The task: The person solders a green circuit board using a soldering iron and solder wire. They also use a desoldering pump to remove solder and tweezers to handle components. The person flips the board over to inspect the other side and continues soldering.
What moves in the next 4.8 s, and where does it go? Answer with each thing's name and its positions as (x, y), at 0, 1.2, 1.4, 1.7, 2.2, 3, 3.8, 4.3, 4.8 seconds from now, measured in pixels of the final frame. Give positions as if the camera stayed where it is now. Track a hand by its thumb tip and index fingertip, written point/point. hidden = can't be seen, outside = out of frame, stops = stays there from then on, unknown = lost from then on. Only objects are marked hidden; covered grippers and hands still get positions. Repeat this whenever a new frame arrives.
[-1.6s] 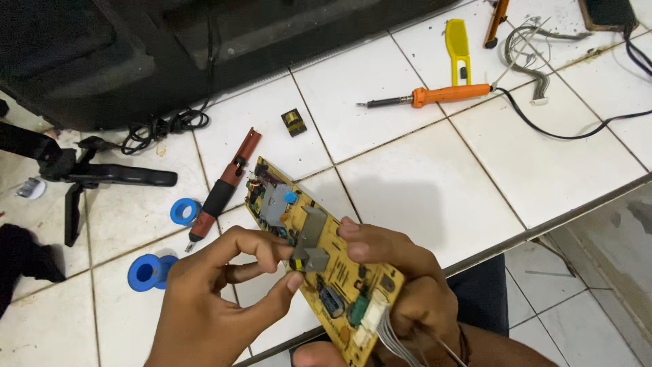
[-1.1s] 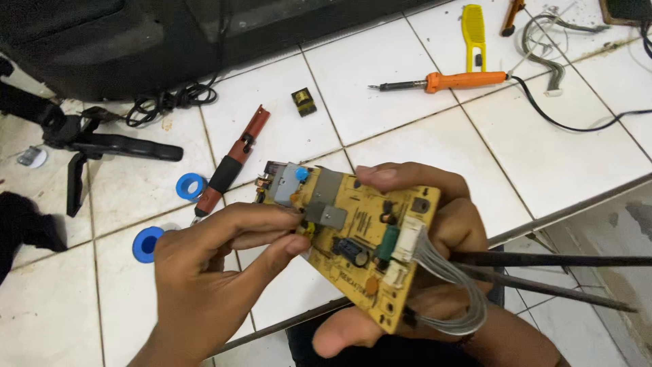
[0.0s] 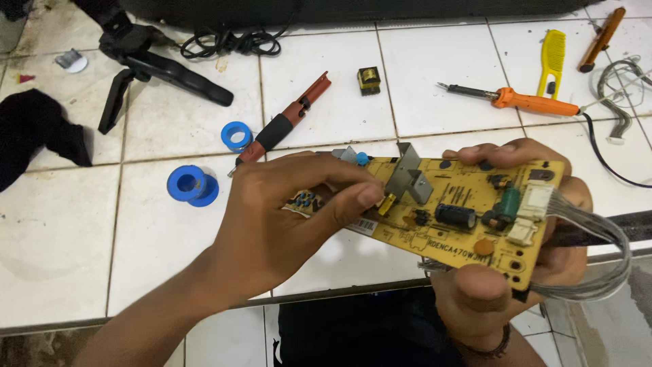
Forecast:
green and yellow circuit board: (428, 214) (410, 195) (415, 200) (393, 204) (363, 208) (362, 201) stops
orange soldering iron: (514, 100) (514, 100) (514, 100) (514, 100) (514, 100) (514, 100) (530, 81) (428, 101) (406, 126)
small blue solder wire spool: (236, 136) (236, 136) (236, 136) (236, 136) (236, 136) (241, 138) (232, 84) (345, 151) (351, 161)
metal tweezers: (601, 230) (649, 229) (642, 224) (628, 181) (463, 161) (444, 160) stops
left hand: (374, 192)/(377, 185) (378, 228)/(375, 183) (381, 230)/(373, 194) (373, 211)/(376, 182) (351, 161)/(358, 152) (223, 133)/(237, 105) (245, 80)/(256, 78) (344, 160)/(351, 135) (341, 178)/(368, 152)
right hand: (474, 284)/(537, 243) (467, 199)/(529, 238) (463, 193)/(519, 233) (458, 179)/(508, 214) (464, 183)/(471, 182) (550, 104)/(510, 130) (594, 88)/(547, 68) (420, 147)/(415, 142) (383, 172)/(405, 159)

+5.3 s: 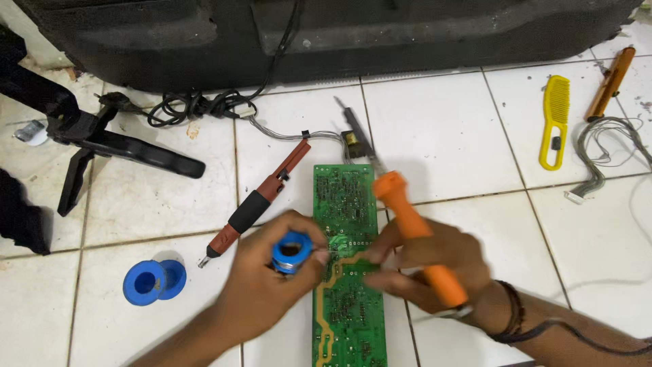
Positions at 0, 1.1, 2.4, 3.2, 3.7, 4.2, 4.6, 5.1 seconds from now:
orange soldering iron: (399, 206) (452, 207) (452, 261) (448, 259) (449, 259) (446, 260) (447, 256) (456, 230)
small blue solder wire spool: (291, 252) (292, 237) (295, 241) (299, 242) (301, 240) (303, 239) (303, 239) (282, 225)
left hand: (325, 254)/(319, 250) (318, 250)/(316, 227) (319, 251)/(319, 227) (322, 252)/(325, 226) (324, 248)/(326, 226) (326, 246)/(330, 224) (325, 245)/(327, 224) (294, 242)/(301, 203)
right hand: (368, 281)/(395, 265) (443, 180)/(466, 211) (426, 231)/(447, 257) (427, 228)/(446, 255) (425, 231)/(447, 257) (423, 232)/(450, 259) (426, 226)/(442, 253) (431, 202)/(455, 233)

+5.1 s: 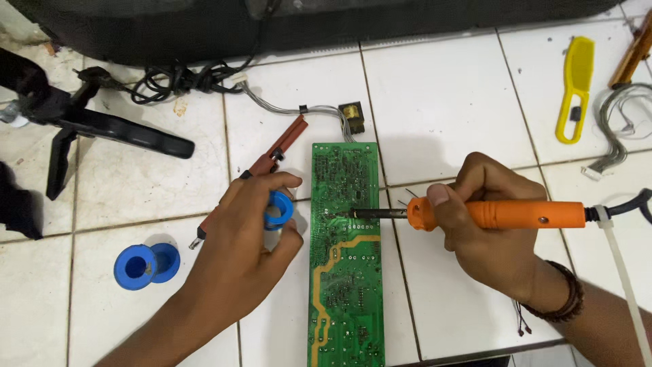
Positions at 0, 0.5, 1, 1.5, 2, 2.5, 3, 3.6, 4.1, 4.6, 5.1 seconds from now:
orange soldering iron: (464, 214) (462, 199) (459, 201) (458, 199) (462, 202) (460, 203) (462, 202) (497, 159) (460, 182) stops
red desoldering pump: (255, 173) (247, 179) (217, 153) (195, 266) (239, 270) (249, 271) (259, 270) (263, 274) (134, 309) (156, 285) (241, 259)
small blue solder wire spool: (277, 209) (274, 224) (274, 224) (274, 224) (274, 224) (274, 224) (274, 224) (274, 224) (274, 224) (274, 224) hidden
left hand: (290, 226)/(297, 185) (245, 197)/(248, 157) (226, 165)/(214, 128) (210, 303)/(234, 209) (269, 267)/(249, 244) (278, 267)/(259, 246) (285, 270)/(271, 242) (296, 272)/(285, 244) outside/(214, 281) (150, 335)/(193, 256) (274, 258)/(253, 231)
right hand: (438, 183)/(462, 217) (439, 172)/(468, 200) (438, 177)/(466, 205) (434, 174)/(463, 202) (434, 179)/(462, 207) (434, 181)/(461, 207) (434, 178)/(461, 205) (479, 132)/(513, 166) (441, 155)/(469, 184) stops

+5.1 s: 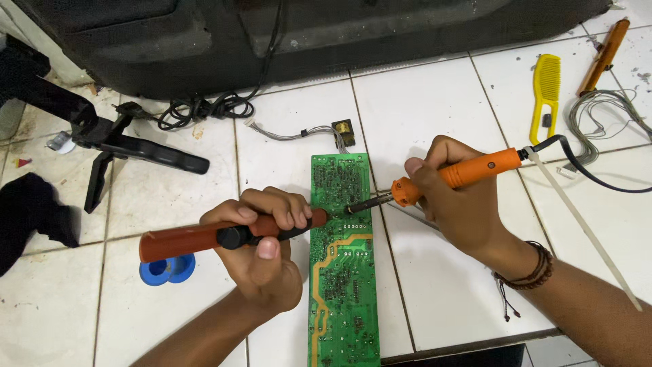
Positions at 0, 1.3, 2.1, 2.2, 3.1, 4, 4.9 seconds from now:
orange soldering iron: (432, 183) (434, 183) (431, 177) (431, 173) (429, 174) (432, 172) (442, 160)
red desoldering pump: (240, 234) (240, 240) (231, 236) (229, 237) (226, 238) (242, 237) (151, 253)
left hand: (268, 238)/(252, 220) (277, 240)/(258, 227) (267, 236)/(249, 219) (266, 235)/(250, 221) (264, 234)/(245, 219) (272, 233)/(258, 219) (122, 286)/(192, 259)
right hand: (411, 161)/(437, 185) (413, 159)/(441, 185) (411, 153)/(438, 179) (413, 149)/(443, 176) (411, 152)/(441, 179) (413, 150)/(444, 176) (426, 138)/(459, 165)

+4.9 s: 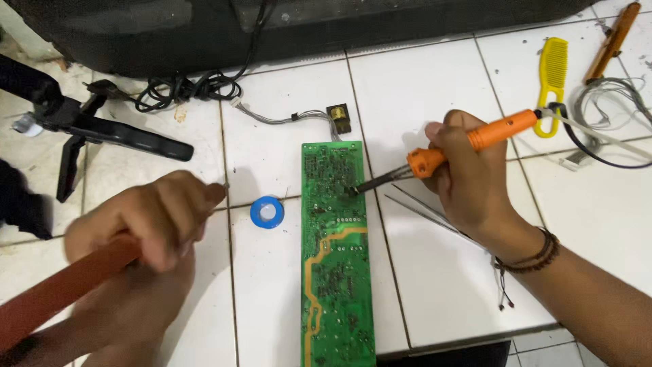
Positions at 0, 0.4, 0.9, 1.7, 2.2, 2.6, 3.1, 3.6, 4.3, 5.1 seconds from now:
orange soldering iron: (448, 151) (445, 150) (473, 109) (510, 90) (528, 82) (442, 143) (452, 137) (447, 138) stops
red desoldering pump: (117, 255) (185, 246) (230, 178) (207, 184) stops
left hand: (40, 341)/(164, 266) (137, 267)/(118, 277) (246, 175)/(237, 164) (329, 237)/(281, 254) (326, 231)/(326, 239) (330, 232)/(327, 240) (329, 232)/(329, 237) (329, 232)/(326, 240) (331, 233)/(329, 240) (332, 232)/(326, 244)
right hand: (432, 125)/(467, 157) (428, 131)/(454, 149) (491, 77)/(477, 106) (515, 60)/(517, 94) (528, 50)/(547, 97) (432, 122)/(443, 137) (446, 119)/(462, 133) (441, 117)/(453, 130) (440, 120)/(451, 131) (444, 120)/(464, 142)

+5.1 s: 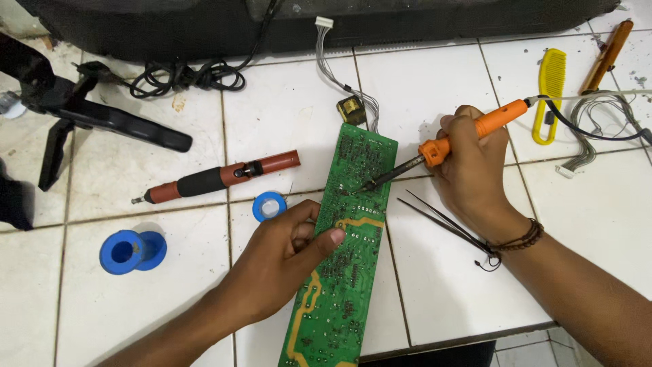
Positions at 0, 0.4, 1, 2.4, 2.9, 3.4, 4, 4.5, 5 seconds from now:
green and yellow circuit board: (344, 243) (344, 254) (343, 231) (344, 225) (339, 225) (242, 212) (196, 189) (221, 209) (276, 197)
orange soldering iron: (448, 142) (445, 143) (511, 117) (497, 98) (501, 97) (539, 87) (490, 154) (344, 213) (501, 161)
left hand: (340, 231)/(333, 243) (339, 230)/(340, 243) (326, 289)/(328, 274) (322, 292)/(331, 306) (314, 293)/(298, 197) (211, 228)/(228, 183) (138, 183)/(202, 121) (168, 267)/(173, 160) (269, 296)/(268, 243)
right hand: (450, 125)/(469, 147) (445, 120)/(463, 146) (518, 85)/(522, 118) (492, 86)/(499, 82) (500, 84)/(500, 83) (533, 83)/(545, 72) (497, 176)/(434, 157) (347, 244)/(343, 236) (465, 186)/(482, 187)

